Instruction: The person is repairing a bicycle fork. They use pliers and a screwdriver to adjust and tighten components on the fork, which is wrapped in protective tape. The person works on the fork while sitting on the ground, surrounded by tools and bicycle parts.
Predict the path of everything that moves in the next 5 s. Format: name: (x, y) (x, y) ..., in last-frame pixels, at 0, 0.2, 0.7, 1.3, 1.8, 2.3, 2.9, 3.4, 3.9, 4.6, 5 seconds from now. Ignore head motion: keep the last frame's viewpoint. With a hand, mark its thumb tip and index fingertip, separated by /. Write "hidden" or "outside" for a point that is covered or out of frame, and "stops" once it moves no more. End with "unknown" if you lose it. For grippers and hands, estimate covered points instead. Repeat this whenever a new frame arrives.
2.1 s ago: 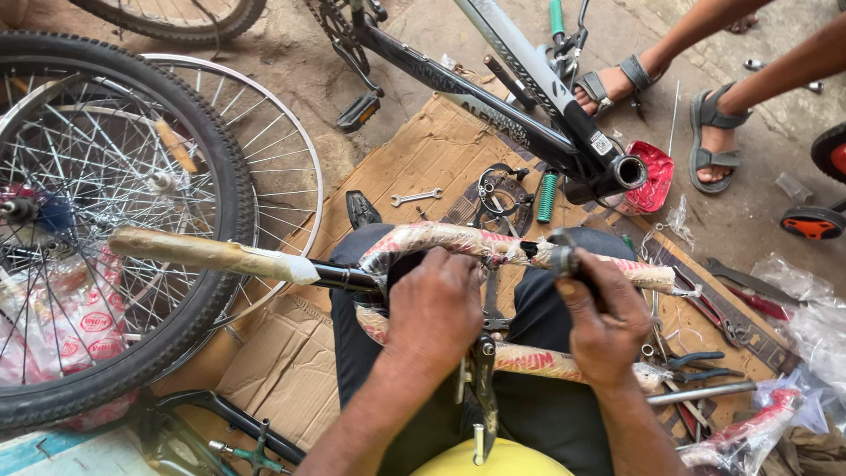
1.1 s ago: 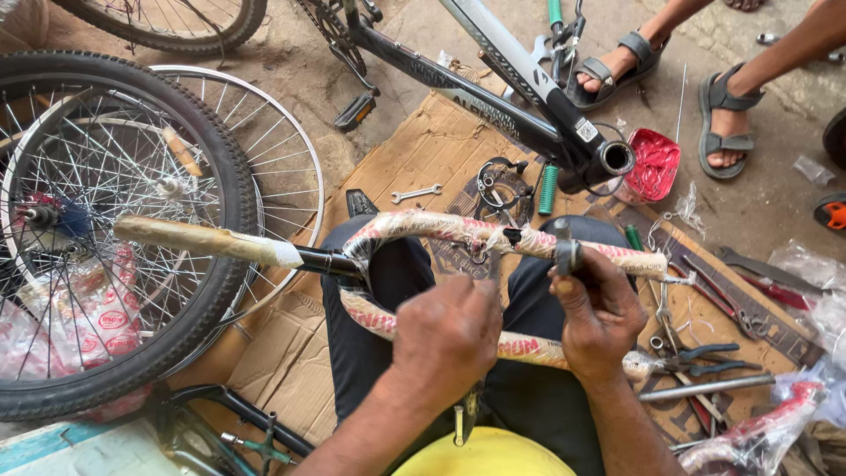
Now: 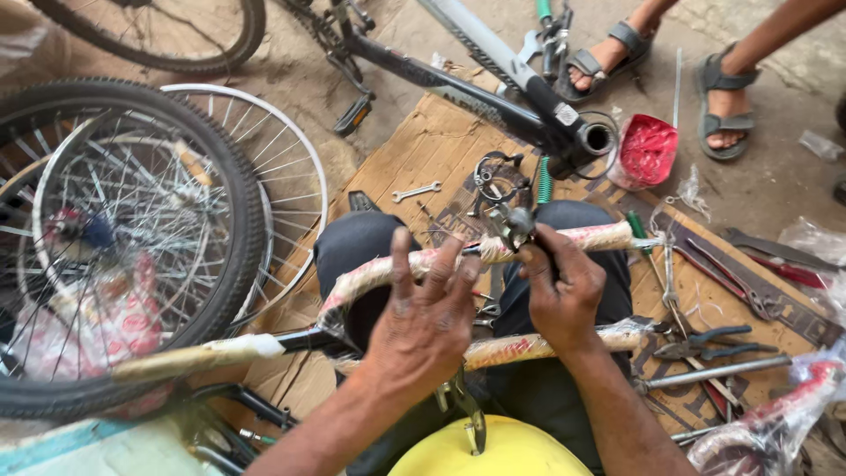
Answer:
bicycle fork wrapped in protective tape: (383, 271) (378, 271) (381, 275) (382, 270) (383, 266) (379, 244) (367, 218) (355, 215) (347, 231) (346, 236) (346, 249)
black brake arm with pad: (517, 227) (513, 227) (510, 235) (512, 231) (517, 230) (522, 225) (538, 227) (542, 275) (524, 285) (520, 289) (479, 258)
left hand: (464, 318)/(459, 302) (445, 353)/(443, 336) (425, 300)/(414, 281) (430, 277)/(428, 262) (418, 267)/(412, 248) (423, 240)/(438, 220) (413, 231)/(420, 194) (409, 241)/(396, 204) (404, 246)/(392, 210) (394, 233)/(390, 202) (397, 234)/(394, 205)
right hand: (528, 249)/(534, 228) (525, 247)/(530, 226) (523, 253)/(530, 232) (523, 249)/(530, 229) (529, 249)/(535, 229) (540, 244)/(538, 217) (551, 239)/(538, 213) (543, 293)/(539, 257) (536, 303)/(532, 268) (525, 302)/(532, 268) (494, 272)/(489, 249)

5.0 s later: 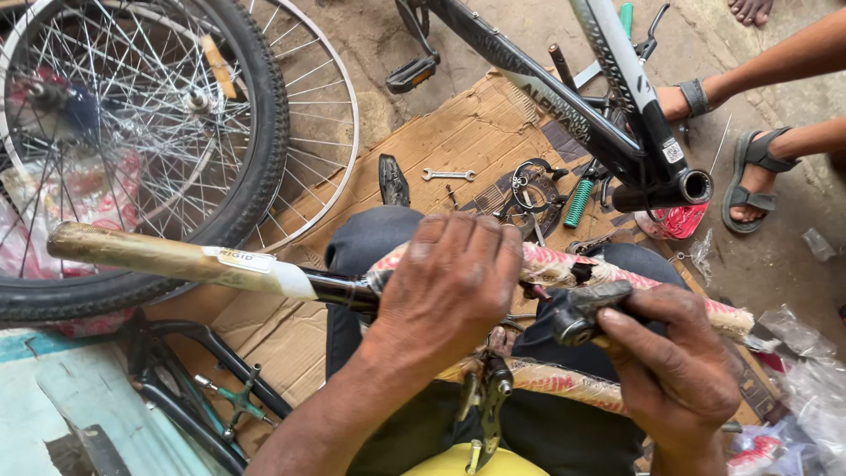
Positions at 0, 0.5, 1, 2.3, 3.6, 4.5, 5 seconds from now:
bicycle fork wrapped in protective tape: (436, 258) (426, 249) (529, 257) stops
black brake arm with pad: (586, 313) (663, 300) (514, 371) (384, 351) (529, 277) (540, 238) (526, 229)
left hand: (496, 256)/(505, 222) (482, 251)/(503, 217) (514, 407)/(505, 339) (412, 351)/(377, 314) (565, 280)/(537, 259) (570, 253)/(542, 222) (561, 243)/(549, 224)
right hand: (595, 332)/(610, 311) (663, 314)/(690, 290) (522, 379)/(550, 360) (639, 291)/(640, 291) (606, 274)/(607, 269) (611, 217)/(611, 214) (615, 206)/(614, 204)

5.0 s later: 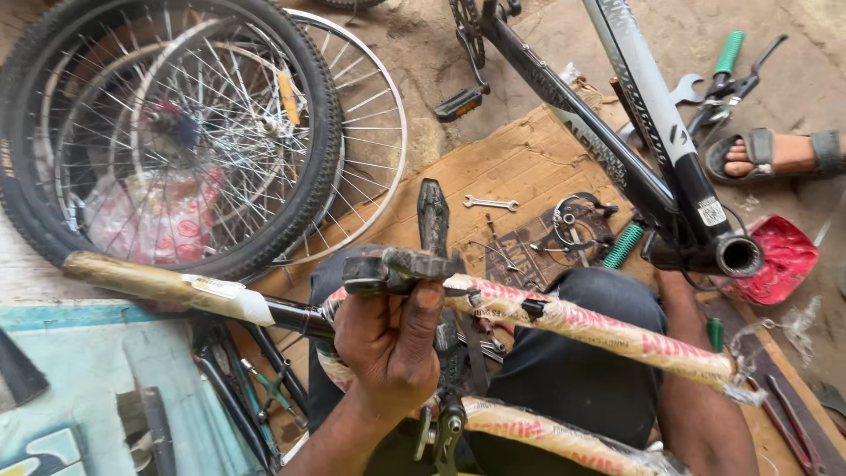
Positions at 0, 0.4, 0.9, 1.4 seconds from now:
right hand: (644, 247)/(645, 244) (654, 247)/(656, 244) (663, 249)/(665, 247) (760, 353)/(750, 344)

